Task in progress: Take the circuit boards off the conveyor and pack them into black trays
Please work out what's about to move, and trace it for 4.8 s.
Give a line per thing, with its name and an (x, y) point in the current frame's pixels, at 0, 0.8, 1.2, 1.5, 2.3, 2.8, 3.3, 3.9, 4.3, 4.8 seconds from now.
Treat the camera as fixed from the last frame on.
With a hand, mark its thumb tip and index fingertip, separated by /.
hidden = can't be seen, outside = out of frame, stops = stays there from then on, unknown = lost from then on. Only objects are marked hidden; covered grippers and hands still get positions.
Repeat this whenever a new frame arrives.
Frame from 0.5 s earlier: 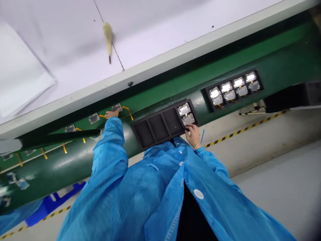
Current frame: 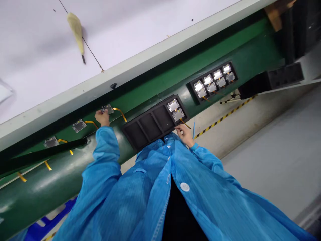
silver circuit board with orange ribbon: (118, 117) (158, 127) (161, 116) (160, 113) stops
silver circuit board with orange ribbon: (79, 125) (79, 125) (79, 125) (79, 125) (79, 125) (89, 119) (92, 116) (148, 133) (160, 135) (165, 125)
right hand: (175, 128)/(173, 129) (163, 124)/(165, 123) (165, 113)/(168, 114) (166, 114)/(166, 112) (167, 118)/(165, 116) (161, 117)/(161, 114) (164, 118)/(161, 114) (157, 129)/(157, 126) (166, 130)/(169, 131) (167, 121)/(171, 121)

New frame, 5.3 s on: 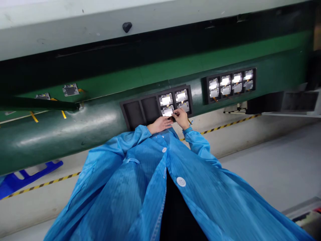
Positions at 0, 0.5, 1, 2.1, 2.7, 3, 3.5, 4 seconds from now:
silver circuit board with orange ribbon: (70, 90) (70, 90) (70, 90) (84, 80) (147, 115) (150, 117) (148, 107) (150, 106)
left hand: (169, 118)/(170, 117) (161, 117)/(159, 115) (100, 101)/(96, 102) (91, 89)/(85, 90) (148, 120)/(142, 122) (150, 118)/(145, 118) (148, 106)/(145, 106) (151, 112)/(146, 109)
right hand: (172, 114)/(172, 113) (166, 118)/(161, 108) (167, 116)/(164, 111) (165, 114)/(162, 111) (155, 115)/(156, 114) (155, 115)/(157, 117) (152, 113)/(153, 109) (153, 116)/(151, 110)

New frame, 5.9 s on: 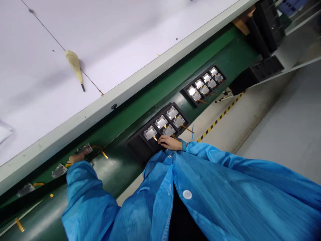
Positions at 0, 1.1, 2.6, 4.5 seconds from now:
silver circuit board with orange ribbon: hidden (152, 149) (158, 143) (157, 142)

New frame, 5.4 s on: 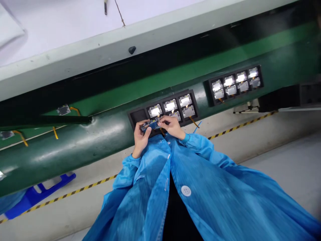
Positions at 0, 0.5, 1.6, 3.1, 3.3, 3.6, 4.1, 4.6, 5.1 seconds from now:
silver circuit board with orange ribbon: (150, 125) (137, 118) (140, 116) stops
silver circuit board with orange ribbon: (64, 110) (64, 110) (64, 110) hidden (79, 98) (84, 94) (103, 100) (139, 111) (144, 123)
left hand: (150, 127)/(146, 126) (140, 117)/(137, 119) (149, 126)/(136, 118) unknown
right hand: (155, 123)/(159, 125) (151, 127)/(150, 125) (162, 128)/(160, 129) (163, 126)/(161, 128) (162, 125)/(160, 127) (166, 127)/(163, 128) (164, 126)/(162, 127) (151, 120)/(151, 116) (152, 126)/(155, 127)

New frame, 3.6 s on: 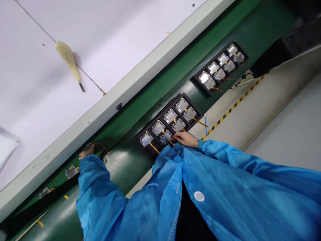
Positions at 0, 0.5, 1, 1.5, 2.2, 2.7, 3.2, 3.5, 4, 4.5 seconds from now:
black compartment tray: (168, 126) (168, 126) (168, 126) (168, 126) (168, 126) (168, 126) (168, 126) (169, 127) (166, 128) (163, 129)
silver circuit board with orange ribbon: (87, 147) (108, 150) (148, 158) (158, 169) (159, 183) (154, 168) (155, 160) (155, 157) (157, 155) (163, 152)
right hand: (174, 138)/(172, 140) (172, 138)/(170, 140) (160, 144)/(157, 138) (163, 148)/(165, 146) (159, 150)/(161, 146) (159, 151)/(161, 145) (190, 112)/(190, 113) (194, 110)/(195, 108) (192, 108)/(192, 108) (190, 107)/(188, 107)

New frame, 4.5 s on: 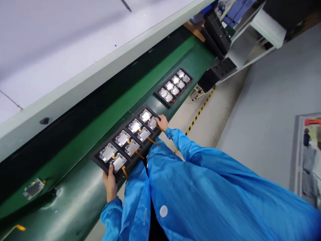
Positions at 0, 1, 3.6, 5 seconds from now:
black compartment tray: (131, 141) (131, 137) (144, 98) (170, 87)
silver circuit board with orange ribbon: (145, 116) (145, 116) (161, 74) (182, 69)
silver circuit board with orange ribbon: (152, 123) (152, 123) (170, 85) (187, 75)
silver circuit board with orange ribbon: (134, 126) (134, 125) (146, 87) (172, 77)
silver circuit board with orange ribbon: (143, 135) (142, 134) (156, 97) (179, 83)
silver circuit board with orange ribbon: (122, 139) (122, 138) (132, 98) (164, 85)
silver circuit board with orange ribbon: (131, 148) (130, 148) (141, 111) (169, 93)
silver circuit board with orange ribbon: (107, 153) (107, 152) (115, 111) (154, 94)
silver circuit board with orange ribbon: (118, 162) (117, 161) (133, 118) (164, 99)
left hand: (111, 164)/(111, 164) (107, 162)/(109, 162) (125, 115)/(130, 119) (161, 97)/(159, 101)
right hand: (155, 117)/(155, 117) (154, 116)/(154, 117) (175, 109)/(172, 108) (182, 109)/(181, 109)

